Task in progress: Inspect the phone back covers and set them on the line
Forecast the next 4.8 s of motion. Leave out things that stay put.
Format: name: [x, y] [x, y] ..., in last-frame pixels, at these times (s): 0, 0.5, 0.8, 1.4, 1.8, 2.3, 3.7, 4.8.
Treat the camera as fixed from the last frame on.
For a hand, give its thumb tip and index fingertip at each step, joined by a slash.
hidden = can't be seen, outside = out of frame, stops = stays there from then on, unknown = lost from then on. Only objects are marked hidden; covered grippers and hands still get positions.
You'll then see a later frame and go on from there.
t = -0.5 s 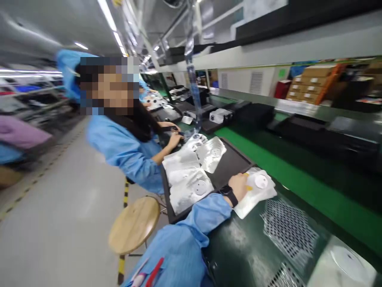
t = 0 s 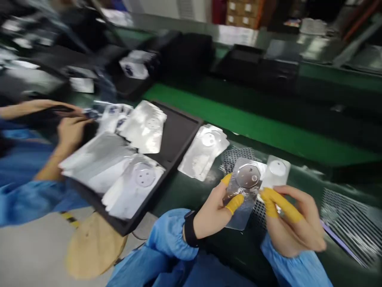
silver phone back cover: [244, 194] [248, 212] [251, 210] [247, 203] [241, 209] [223, 194] [227, 222] [229, 212]
left hand: [244, 196]/[244, 174] [256, 220]/[259, 191] [255, 220]/[264, 192] [249, 222]/[260, 189] [249, 212]/[246, 183] [230, 180]/[224, 177] [237, 211]/[243, 216] [233, 215]/[235, 214]
right hand: [266, 203]/[268, 198] [260, 220]/[252, 203] [267, 222]/[255, 206] [258, 219]/[256, 197] [273, 214]/[255, 197] [257, 223]/[253, 211] [243, 210]/[240, 203] [237, 219]/[232, 207]

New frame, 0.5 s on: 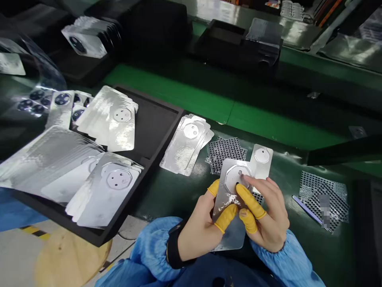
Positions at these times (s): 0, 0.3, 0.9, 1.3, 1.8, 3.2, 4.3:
silver phone back cover: [231, 204] [233, 201] [230, 195] [224, 201] [206, 188] [214, 212] [213, 205]
left hand: [240, 208]/[242, 179] [239, 208]/[246, 181] [233, 210]/[243, 177] [233, 201]/[229, 173] [213, 172]/[207, 169] [223, 199]/[229, 203] [218, 206]/[220, 204]
right hand: [244, 207]/[236, 192] [251, 208]/[239, 195] [242, 207]/[239, 187] [256, 199]/[239, 185] [242, 208]/[239, 198] [229, 197]/[226, 192] [222, 210]/[217, 198]

